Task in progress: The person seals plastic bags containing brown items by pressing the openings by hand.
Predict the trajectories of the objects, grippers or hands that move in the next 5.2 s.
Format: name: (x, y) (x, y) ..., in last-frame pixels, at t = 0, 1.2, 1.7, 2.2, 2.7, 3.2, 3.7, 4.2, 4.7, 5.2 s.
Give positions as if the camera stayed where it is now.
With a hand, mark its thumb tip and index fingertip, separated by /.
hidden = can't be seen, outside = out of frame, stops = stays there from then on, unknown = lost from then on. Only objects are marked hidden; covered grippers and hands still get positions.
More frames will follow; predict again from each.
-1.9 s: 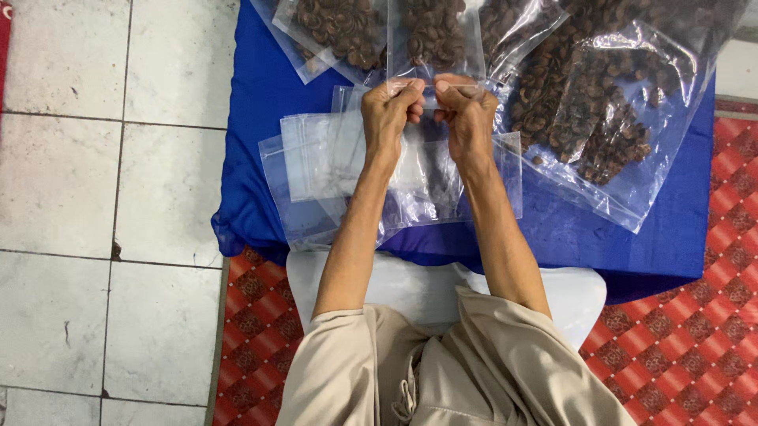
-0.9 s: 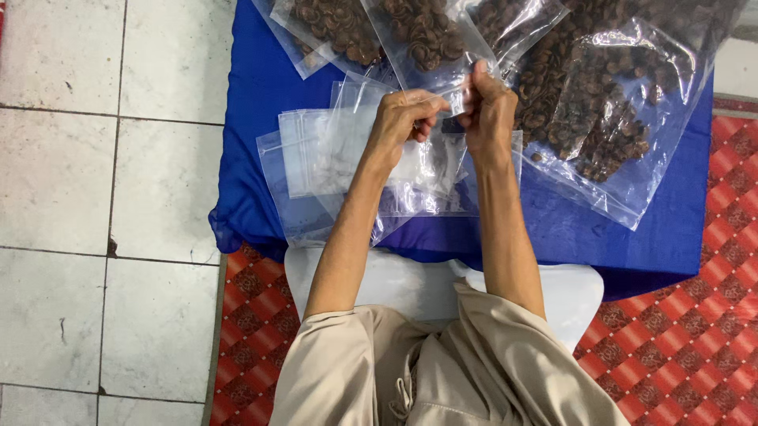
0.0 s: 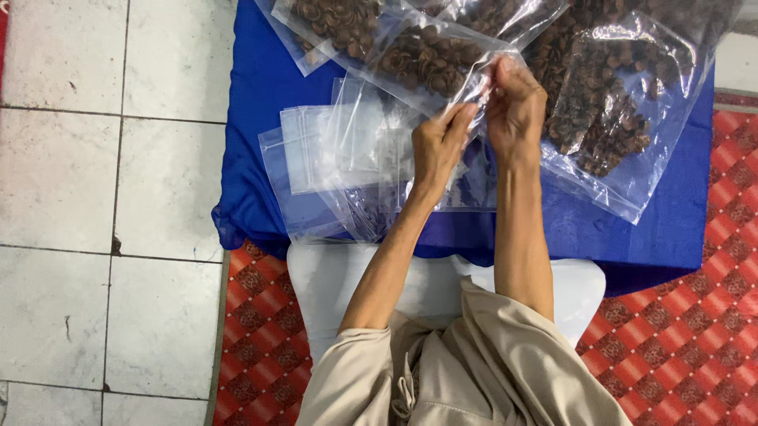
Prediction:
small clear zip bag filled with brown pieces: (429, 62) (424, 59) (451, 130) (461, 208) (426, 80) (376, 11) stops
small clear zip bag, empty or nearly empty: (456, 175) (456, 175) (456, 175) (456, 175) (456, 175) (456, 175) (490, 171) (559, 133) (491, 82) (498, 75)
left hand: (472, 108)/(478, 118) (383, 97)/(307, 64) (470, 114)/(464, 107) (448, 146)/(455, 153) (374, 126)/(345, 99) (432, 183)/(412, 141) (440, 186)/(440, 150) (443, 129)/(418, 90) (444, 130)/(444, 126) (469, 139)/(465, 135)
right hand: (496, 64)/(493, 64) (479, 83)/(479, 85) (476, 118)/(496, 118) (545, 144)/(530, 170) (444, 119)/(448, 96) (462, 78)/(482, 43) (508, 188)/(534, 160) (567, 154)/(573, 144) (600, 107)/(641, 83) (470, 148)/(479, 131)

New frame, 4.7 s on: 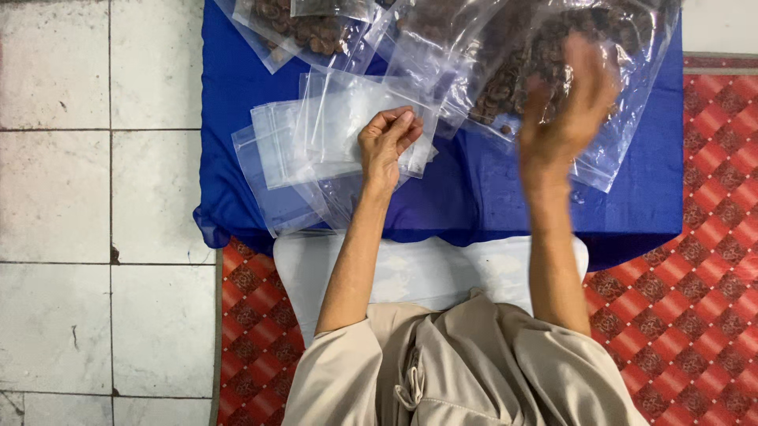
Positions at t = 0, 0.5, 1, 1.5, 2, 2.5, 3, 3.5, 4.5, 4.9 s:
small clear zip bag, empty or nearly empty: (436, 59) (437, 50) (445, 58) (464, 69) (482, 72) (460, 68) (478, 72) (480, 74) stops
left hand: (409, 114)/(409, 111) (434, 121)/(429, 117) (427, 128)/(430, 123) (431, 124)/(432, 115) (425, 122)/(432, 117) (430, 123)/(428, 126) (428, 120)/(428, 110) (429, 121)/(428, 112) (426, 120)/(432, 115) (439, 124)/(427, 108)
right hand: (543, 74)/(574, 45) (434, 129)/(439, 111) (430, 136)/(438, 111) (441, 128)/(439, 115) (441, 127)/(439, 115) (430, 135)/(431, 114) (442, 129)/(436, 118) (438, 129)/(433, 117) (432, 128)/(433, 118) (442, 126)/(433, 119)

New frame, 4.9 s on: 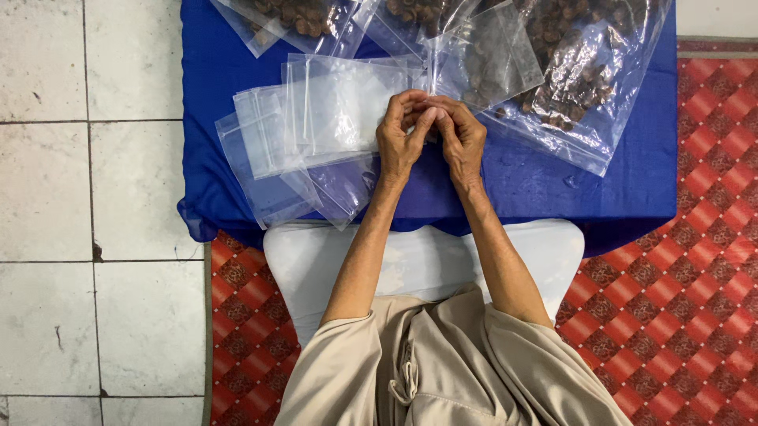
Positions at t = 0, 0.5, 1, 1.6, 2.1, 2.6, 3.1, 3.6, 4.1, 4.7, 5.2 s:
small clear zip bag, empty or nearly empty: (481, 57) (481, 56) (482, 55) (475, 55) (471, 57) (473, 53) (441, 49) (450, 51) (446, 59) (459, 70) (415, 65)
left hand: (435, 106)/(422, 90) (413, 105)/(417, 88) (422, 104)/(423, 104) (420, 101)/(426, 98) (421, 103)/(427, 101) (434, 110)/(422, 88) (416, 109)/(411, 76) (412, 106)/(417, 88) (407, 107)/(395, 83) (420, 106)/(409, 84) (389, 109)/(385, 81)
right hand: (438, 108)/(429, 101) (426, 119)/(420, 112) (432, 113)/(434, 95) (434, 110)/(434, 95) (435, 112)/(431, 98) (438, 110)/(432, 99) (429, 115)/(421, 107) (427, 113)/(425, 112) (448, 124)/(444, 118) (451, 128)/(438, 110) (440, 112)/(455, 101)

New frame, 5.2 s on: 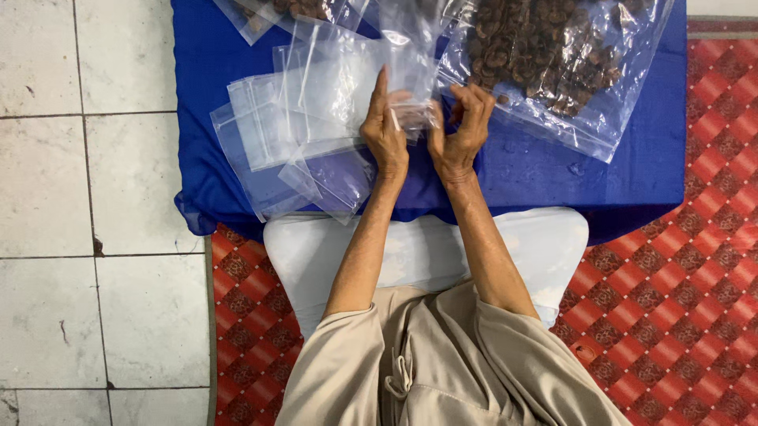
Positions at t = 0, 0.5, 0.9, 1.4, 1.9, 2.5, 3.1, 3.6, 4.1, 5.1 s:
small clear zip bag, empty or nearly empty: (411, 53) (419, 52) (410, 47) (407, 49) (435, 52) (428, 44) (442, 53) (430, 77) (412, 76) (422, 71)
left hand: (385, 100)/(381, 71) (384, 108)/(398, 73) (399, 101)/(387, 75) (384, 103)/(389, 77) (409, 103)/(398, 75) (426, 124)/(404, 53) (406, 107)/(462, 39) (435, 123)/(454, 49) (440, 116)/(435, 57) (442, 105)/(431, 49)
right hand: (437, 102)/(452, 90) (361, 137)/(395, 80) (352, 110)/(388, 32) (384, 132)/(387, 65) (388, 134)/(408, 65) (428, 103)/(425, 66) (458, 130)/(430, 115) (475, 152)/(473, 124) (523, 90)/(545, 58) outside

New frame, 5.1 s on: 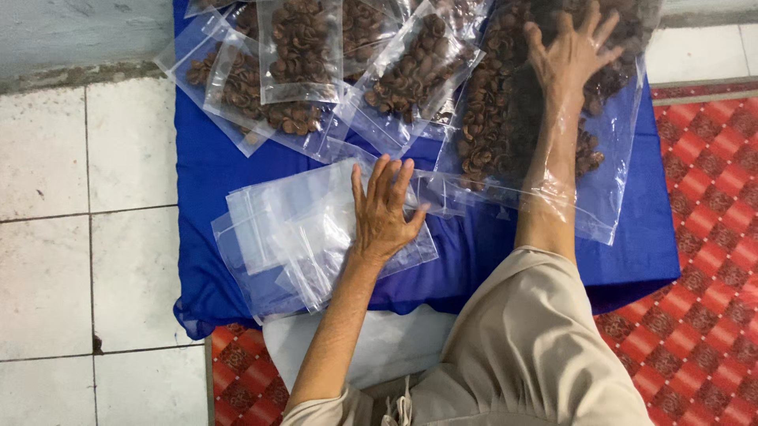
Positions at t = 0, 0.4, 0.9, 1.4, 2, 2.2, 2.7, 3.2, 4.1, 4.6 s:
small clear zip bag, empty or nearly empty: (403, 180) (404, 184) (403, 184) (403, 185) (413, 189) (411, 199) (407, 201) stops
left hand: (426, 204)/(409, 165) (423, 205)/(406, 166) (423, 207)/(405, 167) (421, 205)/(409, 166) (426, 216)/(415, 155) (425, 231)/(436, 176) (426, 230)/(431, 184) (429, 230)/(428, 183) (432, 232)/(426, 189) unknown
right hand: (531, 27)/(554, 22) (538, 75)/(559, 74) (505, 131)/(531, 106) (488, 207)/(511, 173) (508, 210)/(496, 172) (509, 243)/(498, 214) (523, 232)/(514, 216) (504, 223)/(508, 214) (471, 236)/(459, 225) (529, 241)/(521, 232)

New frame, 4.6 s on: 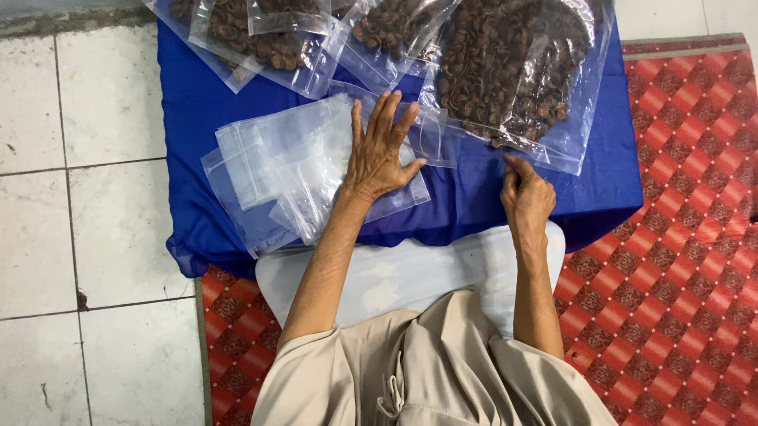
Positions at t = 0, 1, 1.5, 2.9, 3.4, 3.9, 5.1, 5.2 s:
small clear zip bag, empty or nearly empty: (396, 127) (396, 126) (396, 126) (395, 126) (395, 125) (396, 124) (450, 84) (433, 70)
right hand: (514, 170)/(507, 162) (487, 148)/(498, 147) (487, 150)/(497, 150) (504, 152)/(515, 154) (496, 163)/(507, 157) (462, 130)/(452, 115) (473, 87)/(475, 92) (468, 68)/(480, 79)

